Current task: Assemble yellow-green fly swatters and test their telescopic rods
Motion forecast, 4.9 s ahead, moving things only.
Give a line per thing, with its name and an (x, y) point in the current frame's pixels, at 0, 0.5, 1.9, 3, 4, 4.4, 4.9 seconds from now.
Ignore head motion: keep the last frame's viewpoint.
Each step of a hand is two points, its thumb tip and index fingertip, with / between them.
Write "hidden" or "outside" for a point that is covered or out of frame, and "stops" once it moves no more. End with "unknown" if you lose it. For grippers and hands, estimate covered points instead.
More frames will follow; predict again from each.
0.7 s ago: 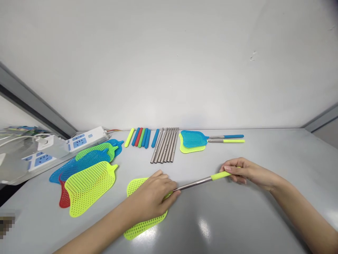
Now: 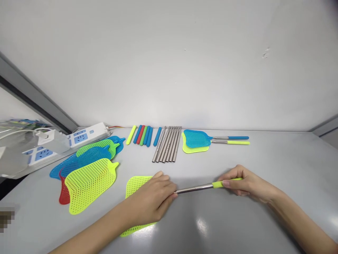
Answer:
left hand: (175, 195)/(170, 204) (174, 197)/(169, 207) (177, 199)/(171, 207) (180, 199)/(173, 206) (181, 201)/(174, 208) (181, 198)/(183, 197) (179, 190)/(179, 191)
right hand: (224, 184)/(218, 189) (220, 188)/(211, 187) (216, 184)/(230, 199) (213, 186)/(224, 201) (212, 186)/(225, 204) (219, 174)/(205, 181) (219, 174)/(208, 182)

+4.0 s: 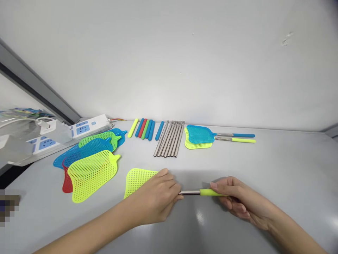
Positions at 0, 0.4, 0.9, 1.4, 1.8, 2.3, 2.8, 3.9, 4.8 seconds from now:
yellow-green fly swatter with grip: (183, 193) (185, 187) (185, 182) (186, 177) (184, 176) (184, 174) (180, 168) (215, 131) (217, 136)
left hand: (181, 196)/(174, 203) (182, 193)/(184, 192) (179, 185)/(180, 186) (172, 194)/(185, 181) (164, 192)/(180, 178) (163, 192)/(182, 178) (162, 186)/(178, 175) (210, 142)/(212, 137) (217, 145)/(219, 134)
right hand: (214, 184)/(226, 202) (222, 172)/(207, 178) (223, 172)/(210, 179) (224, 167)/(217, 176) (221, 173)/(211, 175) (223, 169)/(212, 171) (235, 159)/(222, 156) (240, 153)/(233, 150) (237, 154)/(227, 154)

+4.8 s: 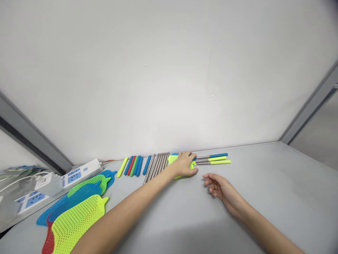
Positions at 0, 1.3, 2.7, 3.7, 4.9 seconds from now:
left hand: (197, 170)/(197, 159) (198, 161)/(196, 164) (175, 167)/(176, 161) (181, 181)/(181, 175) unknown

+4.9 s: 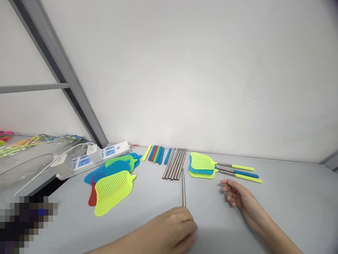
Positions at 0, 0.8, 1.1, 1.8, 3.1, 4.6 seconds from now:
steel telescopic rod: hidden (185, 213) (177, 205) (169, 184) (204, 182) (206, 179)
yellow-green mesh swatter head: (113, 190) (113, 190) (113, 190) (113, 190) (116, 184) (156, 200)
right hand: (230, 180)/(222, 182) (223, 184)/(215, 188) (223, 185)/(215, 189) (222, 186)/(215, 189) (220, 187)/(209, 188) (221, 185)/(211, 184)

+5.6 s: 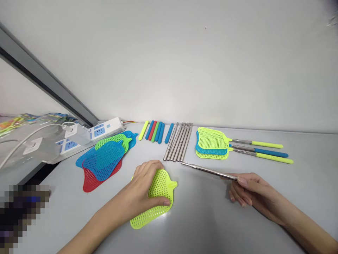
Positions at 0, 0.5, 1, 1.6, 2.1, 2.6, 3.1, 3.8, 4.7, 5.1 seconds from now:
steel telescopic rod: (214, 172) (214, 175) (219, 182) (222, 185) (222, 183) (223, 187) (220, 193) (215, 195) (222, 184) (221, 185)
yellow-green mesh swatter head: (152, 198) (155, 195) (157, 196) (161, 196) (160, 196) (160, 198) (153, 194) (150, 192) (152, 185) (152, 183)
left hand: (168, 202)/(167, 172) (171, 195)/(167, 170) (173, 195)/(170, 170) (174, 197)/(173, 171) (174, 198)/(174, 172) (173, 200)/(174, 173) (168, 200)/(176, 178) (167, 195)/(176, 174) (148, 162)/(154, 156) (154, 172)/(163, 167)
right hand: (237, 179)/(251, 203) (237, 177)/(236, 188) (237, 182)/(224, 179) (240, 185)/(229, 185) (240, 183)/(231, 184) (240, 186)/(232, 188) (237, 192)/(224, 192) (235, 201)/(218, 191) (241, 188)/(227, 180) (238, 189)/(222, 180)

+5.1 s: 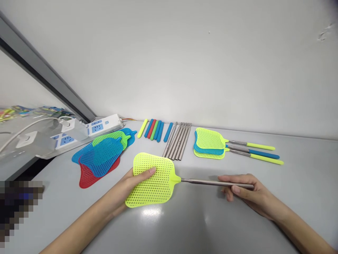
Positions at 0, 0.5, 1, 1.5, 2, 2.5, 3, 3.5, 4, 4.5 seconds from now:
steel telescopic rod: (218, 183) (218, 186) (221, 186) (219, 183) (219, 196) (222, 202) (224, 202) (225, 203) (225, 203) (224, 200)
yellow-green mesh swatter head: (152, 180) (153, 182) (156, 186) (154, 181) (156, 184) (159, 196) (161, 200) (161, 201) (162, 203) (163, 195)
left hand: (154, 169)/(161, 165) (161, 176)/(166, 168) (165, 179)/(171, 175) (160, 173)/(164, 166) (164, 180)/(165, 173) (169, 195)/(172, 187) (172, 201)/(177, 191) (172, 201)/(176, 194) (170, 203)/(174, 197) (171, 193)/(173, 186)
right hand: (233, 187)/(219, 179) (229, 190)/(215, 182) (233, 190)/(220, 181) (231, 186)/(220, 179) (233, 206)/(230, 212) (231, 205)/(227, 213) (233, 205)/(228, 211) (233, 205)/(227, 211) (233, 203)/(229, 211) (234, 202)/(228, 211)

